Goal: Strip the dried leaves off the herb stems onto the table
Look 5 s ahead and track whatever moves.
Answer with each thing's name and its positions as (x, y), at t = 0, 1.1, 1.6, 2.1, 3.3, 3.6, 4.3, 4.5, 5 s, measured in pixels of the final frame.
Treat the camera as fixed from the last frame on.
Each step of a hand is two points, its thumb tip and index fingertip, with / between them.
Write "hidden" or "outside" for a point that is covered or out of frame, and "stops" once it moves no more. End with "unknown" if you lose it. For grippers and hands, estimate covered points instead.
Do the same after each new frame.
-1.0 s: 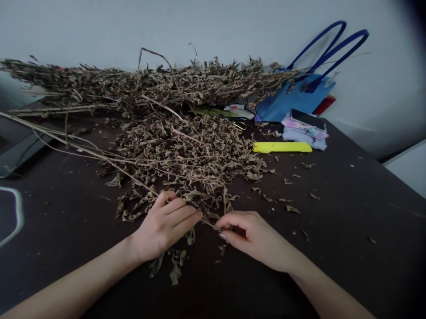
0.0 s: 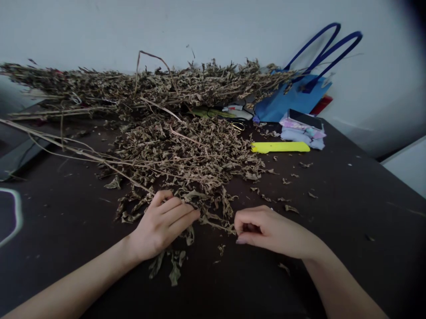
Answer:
long branching dried herb stem: (135, 183) (133, 182) (133, 178) (143, 184) (131, 176) (127, 180) (137, 185) (139, 185) (155, 191)
left hand: (189, 217)/(200, 215) (189, 220)/(199, 217) (186, 223)/(192, 201) (144, 173)/(149, 166) (133, 166)/(135, 165) (142, 168)/(145, 168) (147, 169)/(151, 168) (148, 170)/(152, 170) (172, 183)/(177, 182)
right hand: (240, 239)/(248, 241) (243, 239)/(231, 241) (251, 229)/(242, 231) (252, 239)/(245, 238) (243, 218)/(228, 225) (225, 256)/(218, 247) (243, 289)/(209, 231) (270, 279)/(214, 223) (228, 209)/(217, 191)

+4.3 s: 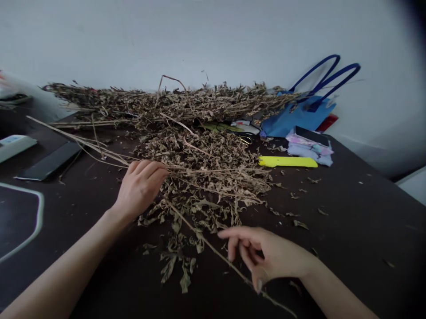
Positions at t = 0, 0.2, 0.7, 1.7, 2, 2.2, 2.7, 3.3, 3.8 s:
long branching dried herb stem: (156, 191) (158, 190) (173, 197) (168, 188) (175, 183) (177, 179) (179, 188) (180, 194) (181, 193)
left hand: (166, 177)/(169, 175) (167, 178)/(170, 177) (188, 191)/(191, 190) (170, 174)/(171, 171) (168, 164)/(169, 161) (172, 167)/(176, 163) (186, 190)/(191, 187) (194, 195)/(204, 190) (186, 184)/(193, 180)
right hand: (254, 296)/(220, 239) (282, 285)/(226, 230) (239, 218)/(228, 200) (254, 204)/(249, 211) (272, 197)/(263, 205) (284, 191)/(270, 194) (263, 200)/(256, 188) (257, 210)/(249, 203) (257, 212)/(249, 206)

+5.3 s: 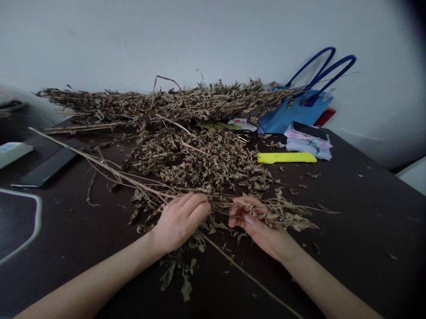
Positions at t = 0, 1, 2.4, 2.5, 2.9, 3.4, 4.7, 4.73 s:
left hand: (206, 212)/(208, 210) (202, 212)/(209, 210) (204, 208)/(203, 206) (205, 210)/(203, 206) (202, 206)/(199, 208) (201, 208)/(203, 205) stops
right hand: (247, 217)/(239, 202) (245, 218)/(237, 205) (243, 217)/(237, 211) (243, 217)/(237, 209) (243, 218)/(235, 209) (241, 224)/(234, 208) (235, 224)/(228, 217) (235, 224)/(229, 218)

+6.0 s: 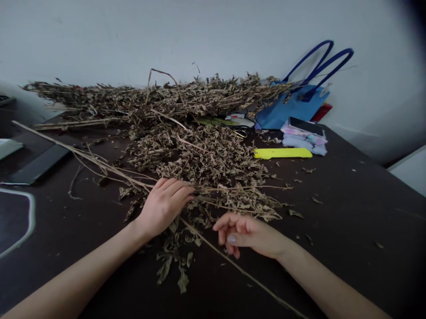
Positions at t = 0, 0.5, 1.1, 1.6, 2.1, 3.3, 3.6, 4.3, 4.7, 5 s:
left hand: (191, 196)/(193, 192) (188, 194)/(191, 190) (188, 194)/(190, 190) (189, 197)/(193, 192) (200, 205)/(204, 196) (204, 195)/(210, 195) (205, 193)/(206, 195) (198, 186)/(203, 188) (211, 196)/(220, 195) (216, 204)/(226, 194)
right hand: (227, 239)/(215, 230) (268, 217)/(271, 226) (272, 194)/(280, 208) (263, 197)/(256, 192) (261, 202)/(251, 199) (258, 204)/(248, 202) (257, 202)/(247, 200) (256, 201)/(247, 200) (256, 203)/(246, 201) (254, 204)/(245, 202)

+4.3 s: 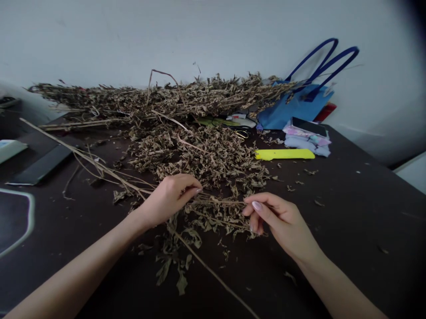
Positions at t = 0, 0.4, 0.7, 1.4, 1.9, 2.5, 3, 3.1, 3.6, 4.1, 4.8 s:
left hand: (198, 188)/(203, 190) (210, 198)/(220, 197) (216, 206)/(225, 197) (220, 198)/(224, 196) (208, 188)/(211, 169) (226, 209)/(222, 208) (219, 206)/(218, 207) (216, 205)/(216, 204) (210, 203)/(209, 202) (212, 207)/(212, 206) (193, 184)/(199, 177)
right hand: (256, 204)/(247, 202) (255, 206)/(246, 204) (254, 207)/(245, 205) (252, 207)/(242, 205) (250, 209)/(241, 207) (250, 210)/(242, 208) (248, 209)/(239, 207) (248, 209)/(240, 206) (249, 206)/(241, 204) stops

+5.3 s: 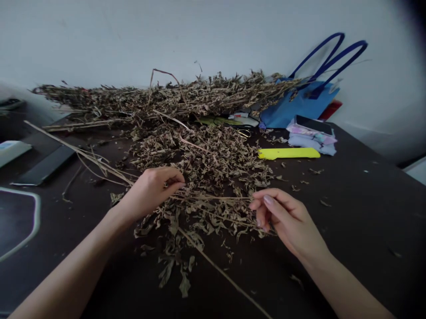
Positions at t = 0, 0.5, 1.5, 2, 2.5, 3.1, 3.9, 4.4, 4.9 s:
long branching dried herb stem: (160, 192) (159, 190) (159, 183) (159, 185) (158, 187) (157, 189) stops
left hand: (182, 183)/(184, 184) (178, 186)/(182, 189) (180, 180)/(182, 181) (185, 182)/(187, 177) (197, 199)/(202, 198) (209, 209)/(214, 209) (214, 217)/(227, 212) (215, 214)/(218, 213) (211, 210)/(211, 212)
right hand: (266, 200)/(257, 197) (277, 200)/(264, 198) (282, 194)/(274, 187) (255, 208)/(249, 203) (252, 208)/(251, 207) (245, 217)/(240, 213) (240, 222)/(234, 217) (239, 221)/(233, 217) (241, 224)/(237, 209)

